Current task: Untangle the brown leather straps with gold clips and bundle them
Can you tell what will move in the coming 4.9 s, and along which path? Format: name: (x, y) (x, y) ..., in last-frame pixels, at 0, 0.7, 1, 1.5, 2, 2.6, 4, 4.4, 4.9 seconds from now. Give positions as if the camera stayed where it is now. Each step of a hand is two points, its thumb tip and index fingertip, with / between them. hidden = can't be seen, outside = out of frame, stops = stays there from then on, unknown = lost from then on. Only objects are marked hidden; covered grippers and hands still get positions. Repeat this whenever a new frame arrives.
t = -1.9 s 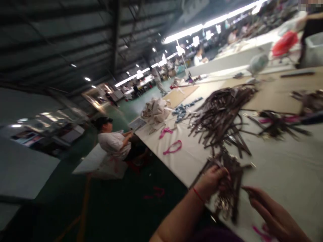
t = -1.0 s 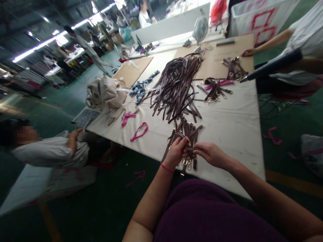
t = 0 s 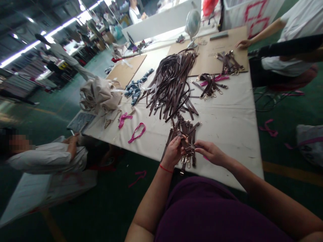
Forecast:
thread snips with pink ribbon: (192, 147) (194, 144) (193, 146) (198, 140) (194, 144) (203, 138) (233, 97) (210, 123) (197, 140)
brown leather strap with gold clips: (186, 143) (187, 143) (188, 143) (185, 144) (186, 144) (185, 140) (228, 114) (228, 103) (228, 103)
left hand: (182, 137)/(186, 137) (183, 138)/(187, 138) (185, 138)/(189, 138) (181, 138)/(184, 138) (181, 138)/(184, 138) (185, 142)/(183, 133) (177, 154)/(178, 154) (170, 151)/(166, 147) (172, 147)/(171, 145)
right hand: (195, 150)/(195, 151) (196, 148)/(195, 149) (195, 150)/(195, 152) (197, 145)/(195, 145) (192, 145)/(193, 148) (198, 142)/(197, 142) (231, 96)/(233, 97) (209, 125)/(208, 123) (193, 141)/(193, 145)

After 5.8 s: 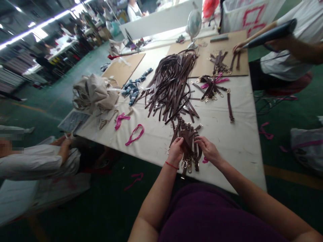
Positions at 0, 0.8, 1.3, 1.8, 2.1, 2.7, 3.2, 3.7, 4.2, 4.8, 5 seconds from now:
thread snips with pink ribbon: (198, 138) (193, 140) (199, 139) (195, 142) (195, 142) (196, 143) (199, 142) stops
brown leather strap with gold clips: (188, 143) (193, 153) (194, 157) (191, 154) (192, 155) (192, 154) (192, 155) (192, 155) (193, 156) stops
left hand: (185, 138)/(183, 139) (188, 141)/(189, 141) (189, 142)/(189, 143) (191, 144)/(188, 145) (191, 144)/(188, 145) (193, 145)/(190, 146) (193, 145)/(190, 147) (192, 145)/(190, 147) (194, 145)/(191, 147) stops
right hand: (197, 142)/(194, 140) (194, 144)/(193, 143) (198, 143)/(197, 144) (196, 145)/(195, 145) (196, 146)/(196, 145) (197, 146)/(198, 147) (200, 146)/(200, 146) (202, 146)/(201, 146) (203, 147)/(201, 146) (202, 148)/(201, 147) (202, 148)/(202, 149)

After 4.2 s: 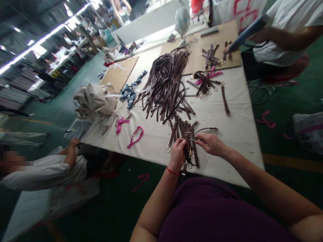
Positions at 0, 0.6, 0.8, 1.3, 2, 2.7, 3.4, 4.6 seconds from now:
thread snips with pink ribbon: (195, 139) (194, 140) (193, 140) (195, 140) (193, 140) (195, 133) (197, 131) (198, 132)
brown leather strap with gold clips: (187, 151) (188, 152) (188, 152) (190, 155) (190, 158) (194, 161) (191, 162) (192, 166)
left hand: (187, 140)/(185, 143) (188, 141)/(187, 143) (188, 141)/(187, 144) (186, 140)/(186, 143) (187, 141)/(188, 143) (189, 143)/(186, 145) (189, 141)/(190, 144) (191, 143)/(191, 146)
right hand: (196, 142)/(195, 142) (195, 143)/(195, 142) (195, 143)/(196, 144) (195, 143)/(195, 142) (193, 143)/(194, 142) (195, 137)/(193, 133) (195, 130)/(194, 135) (198, 133)/(197, 136)

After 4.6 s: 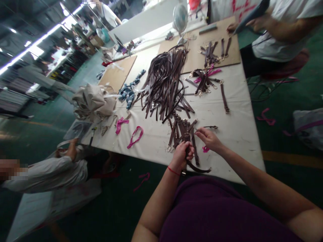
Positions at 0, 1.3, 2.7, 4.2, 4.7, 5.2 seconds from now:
thread snips with pink ribbon: (197, 131) (193, 136) (192, 144) (194, 144) (215, 96) (206, 112)
brown leather strap with gold clips: (192, 165) (188, 162) (187, 142) (188, 142) (215, 99) (212, 98)
left hand: (190, 142)/(191, 145) (193, 142)/(192, 145) (177, 137)/(179, 136) (186, 138)/(183, 141) (182, 146)/(181, 149) (178, 155)/(178, 156)
right hand: (197, 132)/(196, 135) (194, 138)/(195, 141) (192, 153)/(191, 149) (192, 147)/(190, 147) (212, 95)/(213, 97) unknown

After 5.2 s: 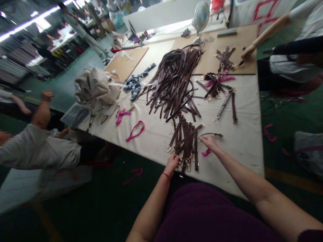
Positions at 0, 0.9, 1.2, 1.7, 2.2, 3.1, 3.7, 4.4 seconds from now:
thread snips with pink ribbon: (218, 119) (197, 144) (194, 150) stops
brown leather strap with gold clips: (209, 134) (189, 149) (185, 154) stops
left hand: (179, 157)/(179, 158) (189, 152)/(187, 156) (188, 152)/(186, 154) (190, 152)/(187, 155) stops

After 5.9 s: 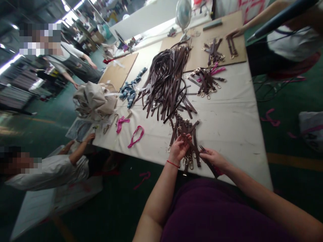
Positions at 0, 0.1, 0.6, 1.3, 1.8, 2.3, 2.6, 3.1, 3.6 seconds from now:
thread snips with pink ribbon: (203, 149) (203, 149) (204, 148) (207, 150) (205, 151) (207, 142) (229, 106) (209, 127) (205, 139)
brown leather strap with gold clips: (201, 156) (201, 156) (203, 155) (203, 152) (202, 155) (210, 149) (227, 111) (222, 76) (222, 76)
left hand: (184, 142)/(184, 135) (185, 141)/(185, 135) (188, 138)/(192, 137) (191, 138)/(191, 136) (195, 138)/(195, 140) (190, 140)/(192, 140) (181, 150)/(182, 150) (187, 139)/(183, 138) (187, 138)/(185, 136)
right hand: (199, 155)/(199, 154) (199, 154)/(200, 154) (200, 152)/(200, 152) (204, 153)/(203, 154) (202, 153)/(201, 158) (205, 146)/(205, 148) (227, 107)/(225, 108) (208, 128)/(207, 129) (202, 141)/(202, 144)

